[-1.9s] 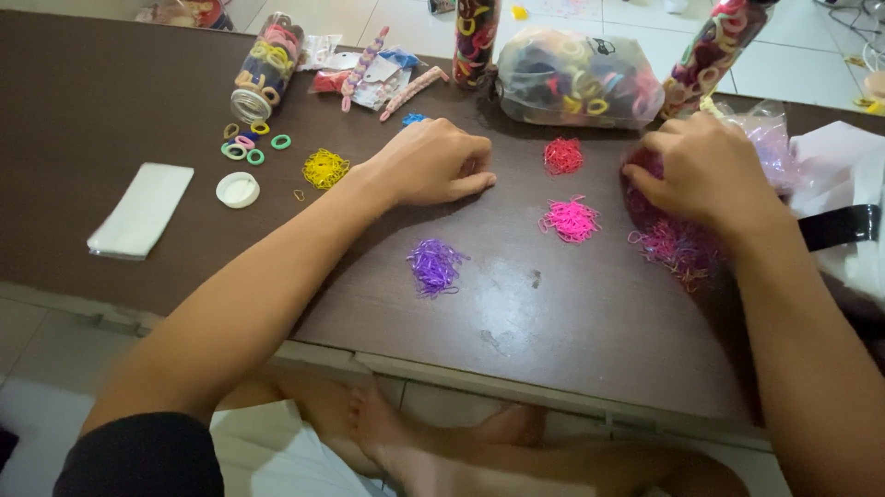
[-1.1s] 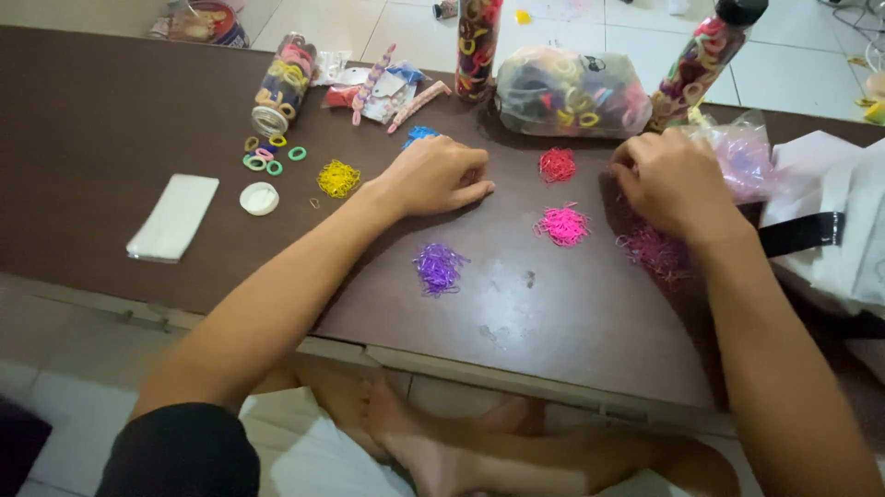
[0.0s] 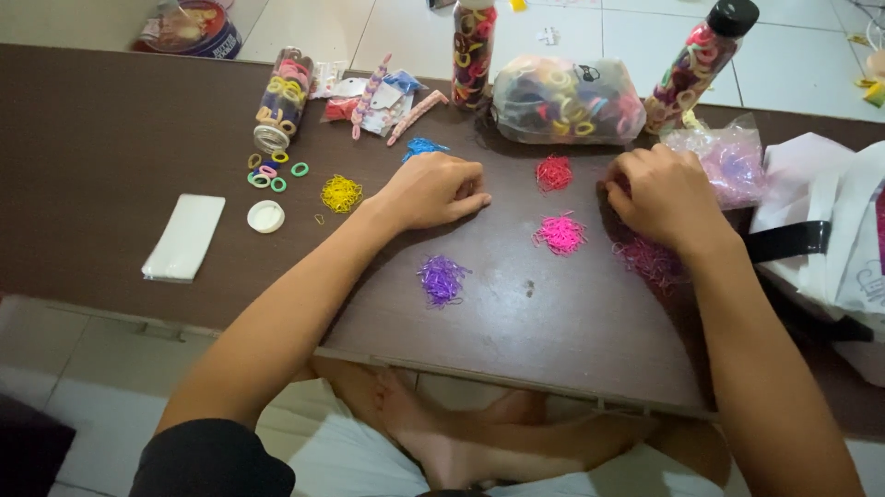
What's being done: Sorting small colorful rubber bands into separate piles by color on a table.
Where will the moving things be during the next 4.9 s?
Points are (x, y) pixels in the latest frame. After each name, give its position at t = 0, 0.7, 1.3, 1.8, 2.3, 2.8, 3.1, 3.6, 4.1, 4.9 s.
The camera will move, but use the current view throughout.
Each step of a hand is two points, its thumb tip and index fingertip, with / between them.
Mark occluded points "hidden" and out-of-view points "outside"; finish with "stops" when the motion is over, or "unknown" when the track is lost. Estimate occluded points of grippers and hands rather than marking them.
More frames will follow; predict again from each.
right hand: (612, 188)/(620, 177) (610, 187)/(617, 180) (611, 190)/(621, 180) (609, 190)/(617, 182) (608, 192)/(616, 181) (598, 192)/(605, 183) (575, 211)/(571, 204) (657, 166)/(655, 147) (650, 161)/(651, 148) (631, 160)/(648, 155)

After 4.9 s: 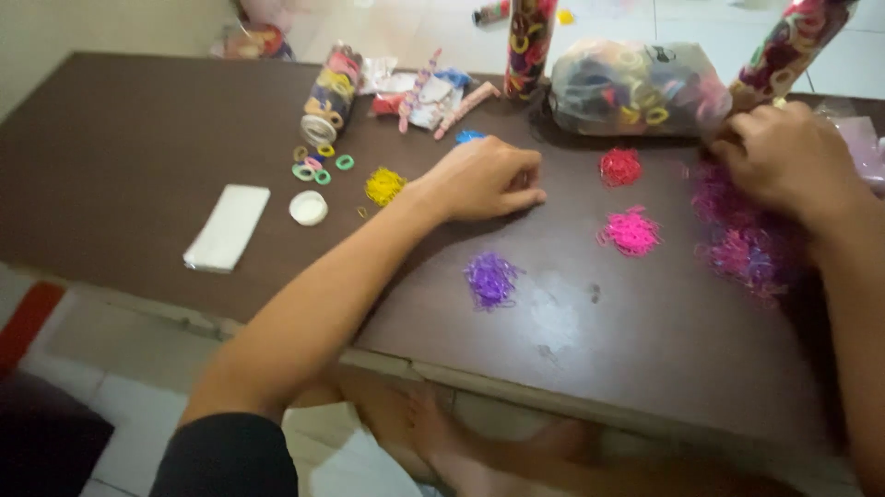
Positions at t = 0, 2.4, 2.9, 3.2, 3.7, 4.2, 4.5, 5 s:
small purple rubber band: hidden hidden hidden hidden hidden hidden (716, 144) (601, 168)
left hand: (537, 195)/(520, 186) (530, 186)/(517, 177) (530, 189)/(518, 181) (533, 192)/(519, 184) (531, 194)/(515, 185) (531, 194)/(514, 186) (531, 193)/(515, 185) (567, 195)/(562, 172)

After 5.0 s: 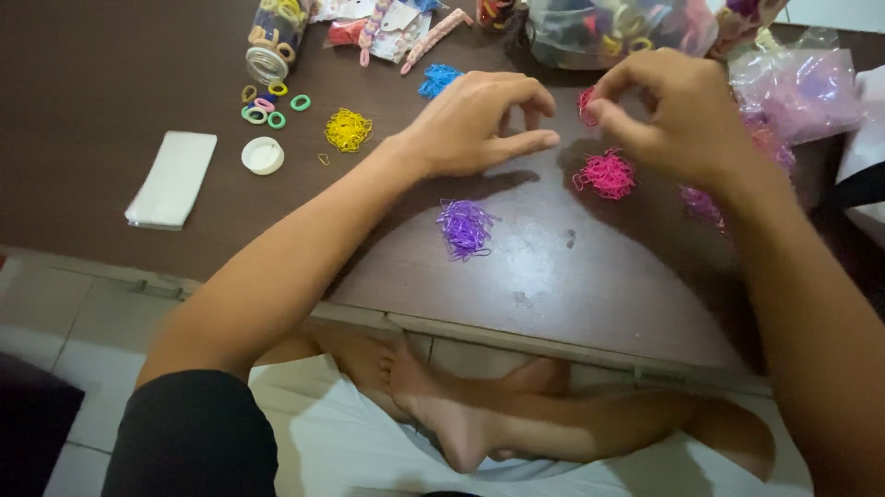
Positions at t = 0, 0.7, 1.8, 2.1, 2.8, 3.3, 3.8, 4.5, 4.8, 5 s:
small purple rubber band: (588, 108) (480, 201) hidden hidden hidden hidden hidden hidden hidden hidden
small blue rubber band: hidden hidden hidden hidden (685, 92) (575, 140) (410, 82) hidden hidden hidden
left hand: (550, 139)/(546, 113) (469, 197)/(479, 194) (486, 206)/(479, 179) (488, 204)/(478, 180) (509, 179)/(503, 154) (561, 143)/(565, 135) (399, 98)/(388, 83) (449, 100)/(431, 85) (522, 154)/(483, 145) (522, 153)/(484, 144)
right hand: (604, 110)/(603, 97) (723, 41)/(728, 33) (728, 97)/(736, 85) (741, 97)/(741, 86) (694, 91)/(698, 77) (583, 152)/(591, 121) (662, 83)/(667, 67) (728, 92)/(727, 76) (740, 103)/(718, 91) (711, 126)/(711, 115)

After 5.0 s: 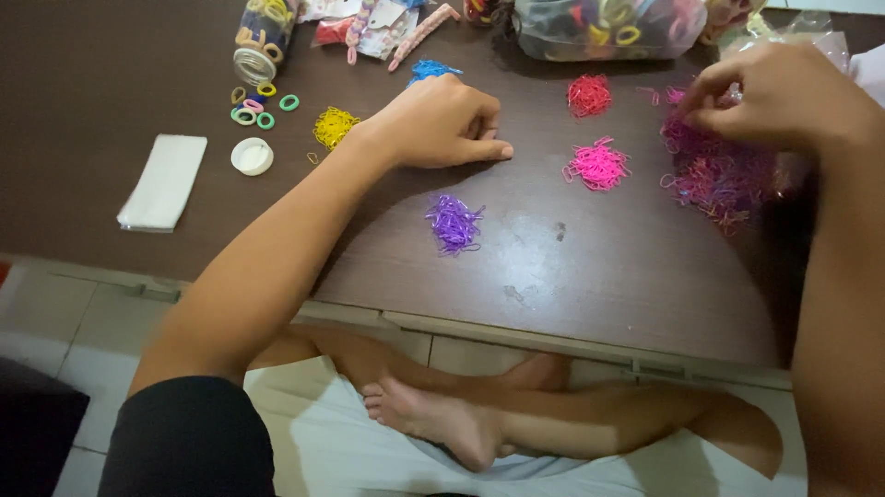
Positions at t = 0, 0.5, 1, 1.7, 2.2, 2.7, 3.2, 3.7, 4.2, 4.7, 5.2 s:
small blue rubber band: hidden hidden (654, 115) (564, 150) (433, 67) hidden hidden hidden hidden hidden hidden
left hand: (506, 151)/(469, 143) (505, 152)/(465, 144) (504, 151)/(476, 140) (546, 146)/(541, 144) (425, 65)/(421, 61) (437, 55)/(426, 46) (468, 79)/(468, 64) (484, 116)/(489, 100) (484, 118)/(487, 105) (482, 121)/(485, 111) (483, 124)/(485, 116)
right hand: (699, 119)/(699, 107) (681, 143)/(683, 128) (670, 122)/(664, 111) (578, 156)/(579, 135) (716, 86)/(711, 68) (681, 99)/(699, 82) (702, 82)/(705, 71) (705, 87)/(706, 78) (682, 115)/(670, 94) (677, 99)/(675, 81) (624, 92)/(633, 83)

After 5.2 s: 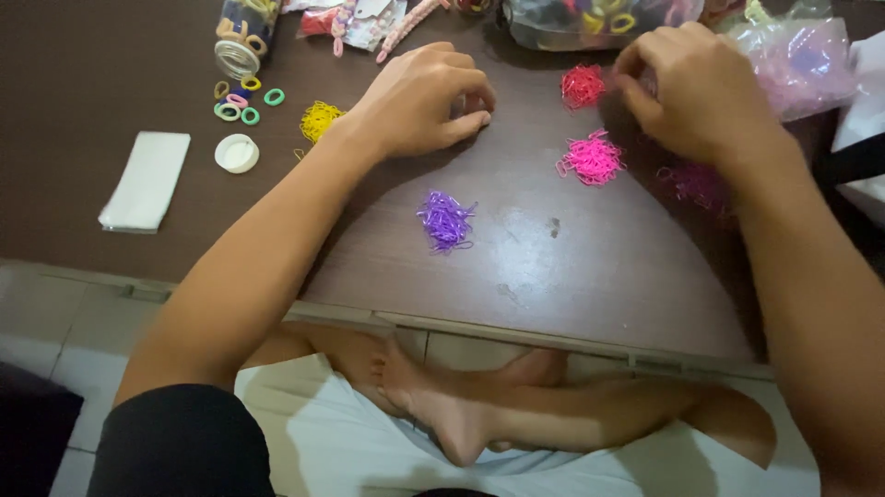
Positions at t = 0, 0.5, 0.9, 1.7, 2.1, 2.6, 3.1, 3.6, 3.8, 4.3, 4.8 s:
left hand: (480, 117)/(481, 109) (479, 115)/(480, 107) (480, 119)/(483, 111) (478, 120)/(483, 111) (479, 120)/(482, 109) (480, 120)/(483, 109) (479, 120)/(483, 110) (480, 120)/(484, 109) (481, 119)/(485, 108) (491, 130)/(498, 118) (492, 128)/(498, 115)
right hand: (622, 84)/(631, 75) (716, 74)/(701, 55) (652, 134)/(651, 118) (582, 174)/(575, 130) (565, 168)/(569, 135) (586, 134)/(588, 127) (586, 136)/(589, 127) (596, 129)/(597, 125) (630, 117)/(625, 105) (606, 119)/(608, 106) (602, 111)/(616, 96)

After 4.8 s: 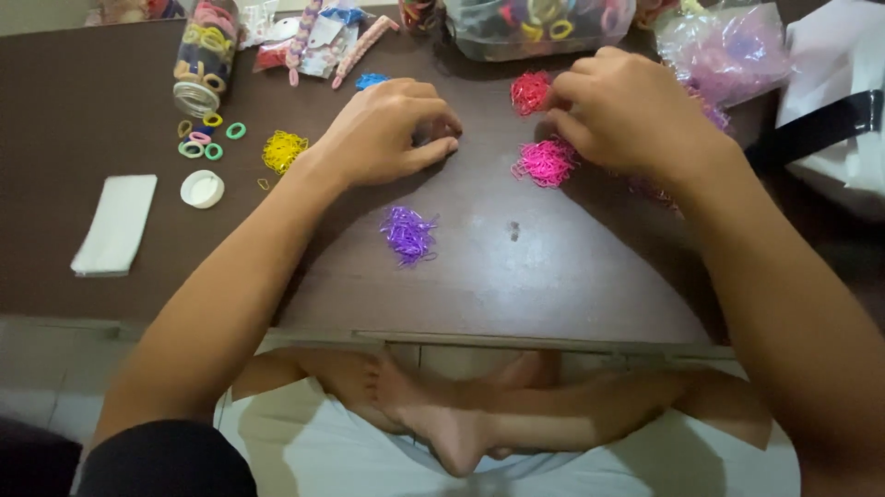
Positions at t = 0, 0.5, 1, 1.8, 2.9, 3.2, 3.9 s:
small pink rubber band: hidden hidden hidden hidden (579, 129) (561, 123) (573, 133)
left hand: (446, 143)/(450, 131) (476, 111)/outside (478, 109)/outside (468, 141)/(473, 70) (426, 206)/(417, 160) (425, 207)/(414, 168) (422, 218)/(411, 169)
right hand: (549, 117)/(561, 101) (531, 95)/outside (569, 71)/outside (658, 119)/(636, 115) (600, 131)/(593, 121) (582, 137)/(571, 121) (588, 138)/(575, 125)

